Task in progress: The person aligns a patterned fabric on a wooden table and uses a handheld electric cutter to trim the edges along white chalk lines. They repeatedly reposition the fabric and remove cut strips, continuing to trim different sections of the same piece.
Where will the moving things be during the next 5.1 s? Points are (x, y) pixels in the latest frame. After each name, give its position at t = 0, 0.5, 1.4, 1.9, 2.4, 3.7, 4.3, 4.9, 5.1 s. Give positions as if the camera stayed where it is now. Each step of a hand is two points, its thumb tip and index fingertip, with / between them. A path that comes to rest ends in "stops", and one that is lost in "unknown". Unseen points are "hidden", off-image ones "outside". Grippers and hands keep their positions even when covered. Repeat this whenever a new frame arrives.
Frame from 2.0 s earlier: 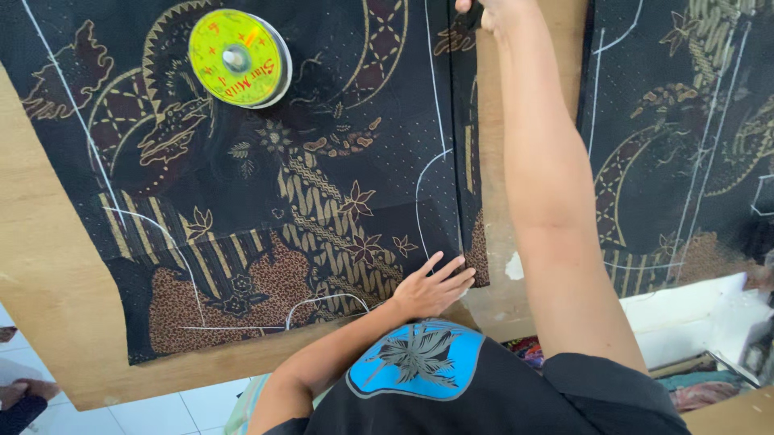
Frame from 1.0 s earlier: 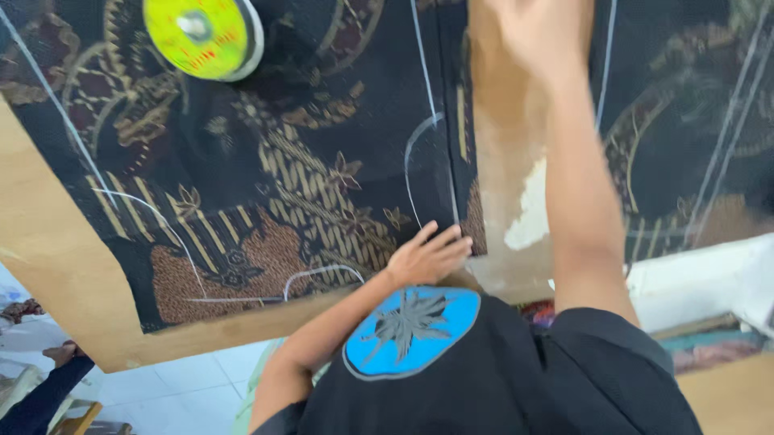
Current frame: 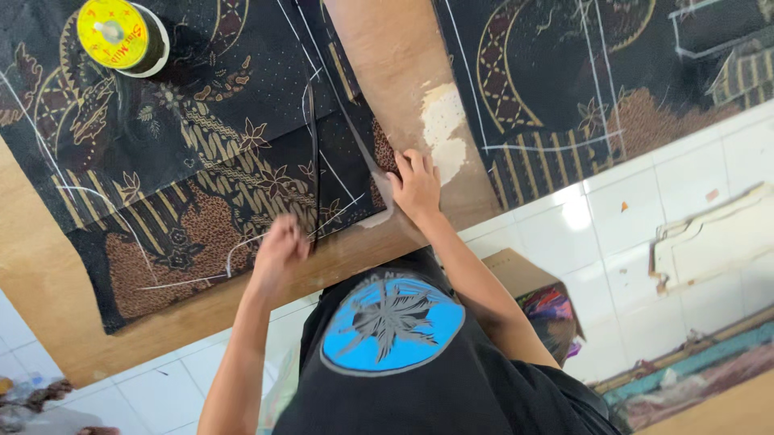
long batik fabric strip: (354, 97) (431, 102) (539, 213) (554, 206) (616, 200) (584, 112) hidden hidden hidden
left hand: (296, 235)/(291, 236) (336, 339)/(330, 329) (323, 99)/(326, 98) (321, 112)/(344, 116) (569, 175)/(588, 165) (536, 116)/(527, 123) (534, 77)/(540, 71) (548, 68)/(552, 65) (532, 71)/(534, 69)
right hand: (390, 177)/(397, 155) (458, 205)/(461, 185) (682, 277)/(678, 278) (697, 262)/(694, 263) (619, 219)/(654, 184) (579, 89)/(570, 83) (576, 59)/(569, 51) (590, 71)/(585, 63) (598, 79)/(592, 72)

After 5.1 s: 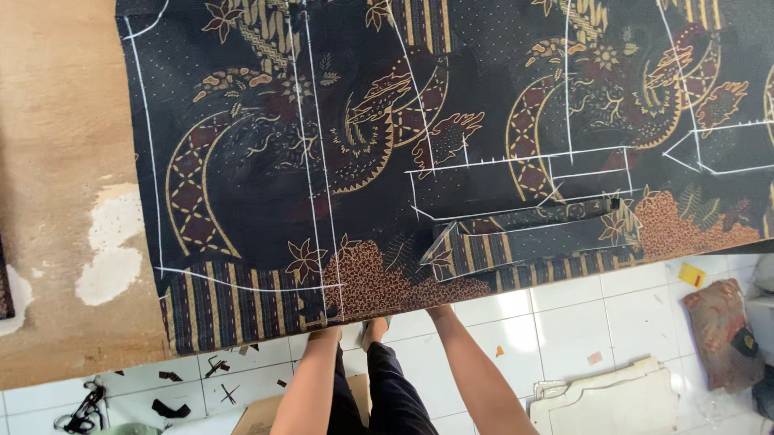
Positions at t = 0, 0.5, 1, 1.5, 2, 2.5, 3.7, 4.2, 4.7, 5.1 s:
white electric fabric cutter: hidden hidden hidden hidden hidden outside outside (59, 161) (66, 202) (59, 211)
chalk-marked batik fabric panel: (5, 284) (5, 284) (5, 284) (5, 284) (5, 284) (5, 284) (5, 284) (17, 212) (3, 226) outside
left hand: (319, 273)/(335, 261) (271, 278)/(283, 270) (328, 350)/(330, 345) (293, 393)/(301, 387) (209, 414)/(227, 414) (177, 424)/(191, 416) (7, 372)/(15, 366) outside outside outside
right hand: (399, 279)/(399, 267) (421, 269)/(422, 252) (382, 324)/(395, 319) (323, 323)/(331, 314) (191, 320)/(200, 315) (36, 69)/(42, 43) (17, 147)/(23, 131) (87, 200)/(89, 196) (91, 233)/(94, 229) (86, 242)/(90, 241)

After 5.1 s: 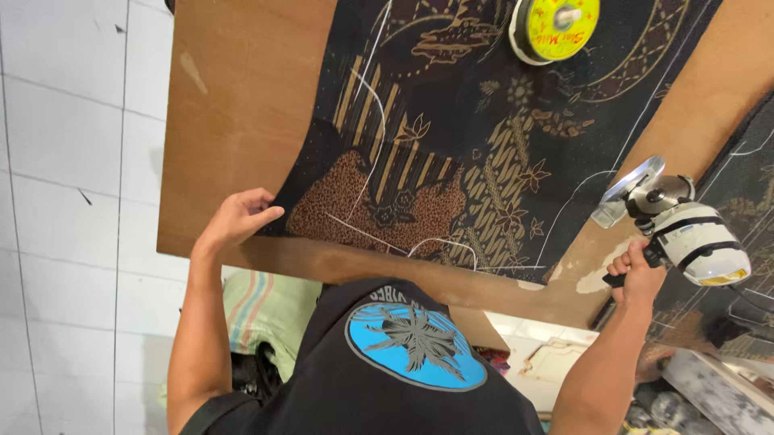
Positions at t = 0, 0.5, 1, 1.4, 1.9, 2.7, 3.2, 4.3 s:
white electric fabric cutter: (680, 227) (667, 199) (660, 204) (657, 212) (653, 217) (672, 207) (682, 192) (673, 163)
chalk-marked batik fabric panel: (478, 133) (459, 158) (457, 154) (462, 135) (459, 132) (446, 123) (444, 136) (444, 136)
left hand: (280, 207)/(274, 202) (288, 208)/(277, 199) (282, 198)/(282, 201) (277, 195)/(279, 198) (276, 191)/(277, 192) (301, 186)/(298, 189) (369, 226)/(367, 227) (502, 278)/(499, 273)
right hand: (631, 242)/(635, 245) (638, 231)/(642, 235) (630, 228)/(635, 231) (620, 228)/(624, 233) (610, 230)/(617, 236) (639, 210)/(645, 217) (649, 206)/(654, 211) (652, 189)/(662, 179)

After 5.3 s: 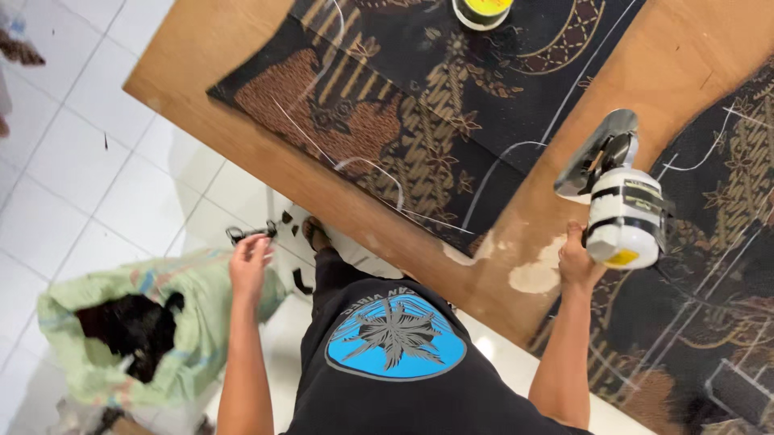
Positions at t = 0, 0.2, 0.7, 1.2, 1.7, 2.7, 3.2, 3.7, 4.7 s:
white electric fabric cutter: (617, 199) (558, 191) (401, 157) (338, 151) (267, 157) (282, 34) outside outside outside
chalk-marked batik fabric panel: (417, 103) (417, 103) (454, 76) (438, 82) (403, 84) (405, 52) (422, 33) outside outside
frayed black fabric scrap: hidden hidden hidden hidden hidden hidden (263, 12) (261, 16) (231, 26)
left hand: (262, 243)/(265, 239) (211, 148)/(212, 145) (258, 44)/(245, 34) (256, 37)/(248, 42) (270, 18)/(257, 21) (254, 8)/(247, 14) (246, 19)/(238, 23) (234, 25)/(230, 20) (270, 33)/(294, 24)
right hand: (570, 220)/(575, 226) (510, 214)/(512, 222) (368, 181)/(374, 186) (299, 184)/(303, 170) (219, 174)/(245, 163) (233, 35)/(252, 44) outside/(268, 9) outside outside

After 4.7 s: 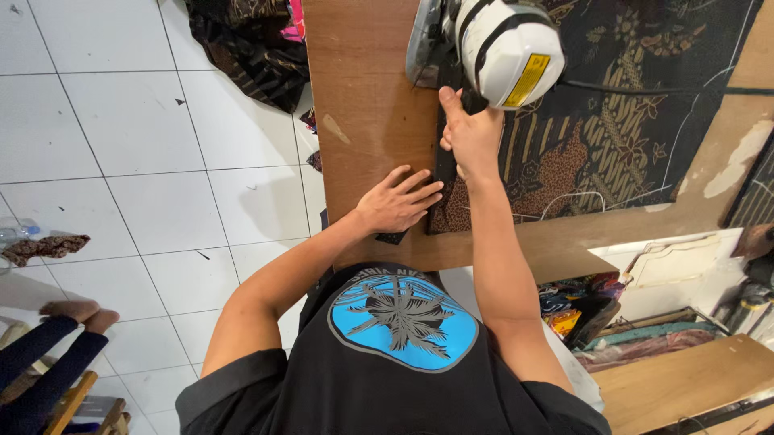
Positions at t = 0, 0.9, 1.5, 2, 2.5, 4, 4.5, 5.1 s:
white electric fabric cutter: (493, 46) outside hidden hidden hidden (462, 267) (486, 290) (473, 271)
chalk-marked batik fabric panel: (593, 115) (593, 115) (593, 115) (593, 115) (593, 115) (593, 115) (563, 192) (562, 191)
left hand: (424, 214)/(439, 194) (431, 209)/(445, 191) (434, 209)/(448, 190) (430, 211)/(444, 193) (432, 217)/(446, 197) (398, 145)/(403, 133) (447, 176)/(439, 163) (443, 195)/(436, 200)
right hand: (442, 86)/(453, 100) outside outside unknown

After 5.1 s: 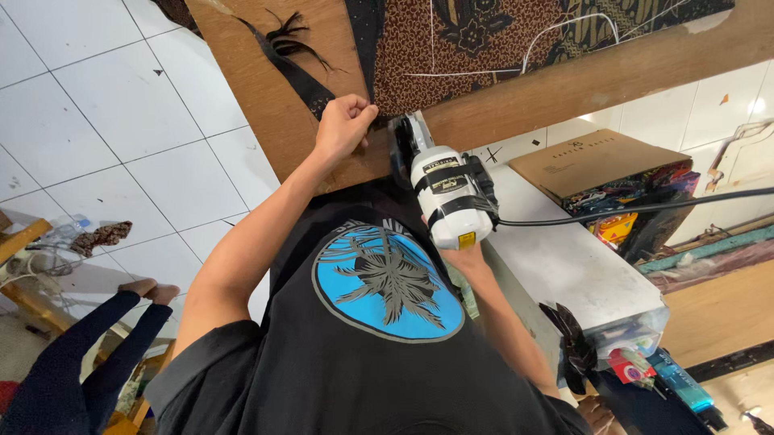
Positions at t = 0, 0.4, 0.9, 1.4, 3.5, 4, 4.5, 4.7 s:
white electric fabric cutter: (445, 187) (440, 172) (432, 108) (423, 13) hidden hidden hidden outside
chalk-marked batik fabric panel: (508, 42) (505, 25) outside outside outside stops
left hand: (373, 105)/(372, 115) (372, 105)/(370, 116) (372, 104)/(368, 115) (376, 113)/(372, 122) (385, 127)/(381, 135) (385, 100)/(381, 114) outside outside
right hand: (426, 225)/(428, 210) (415, 205)/(418, 197) (399, 152)/(412, 139) (385, 69)/(399, 88) unknown

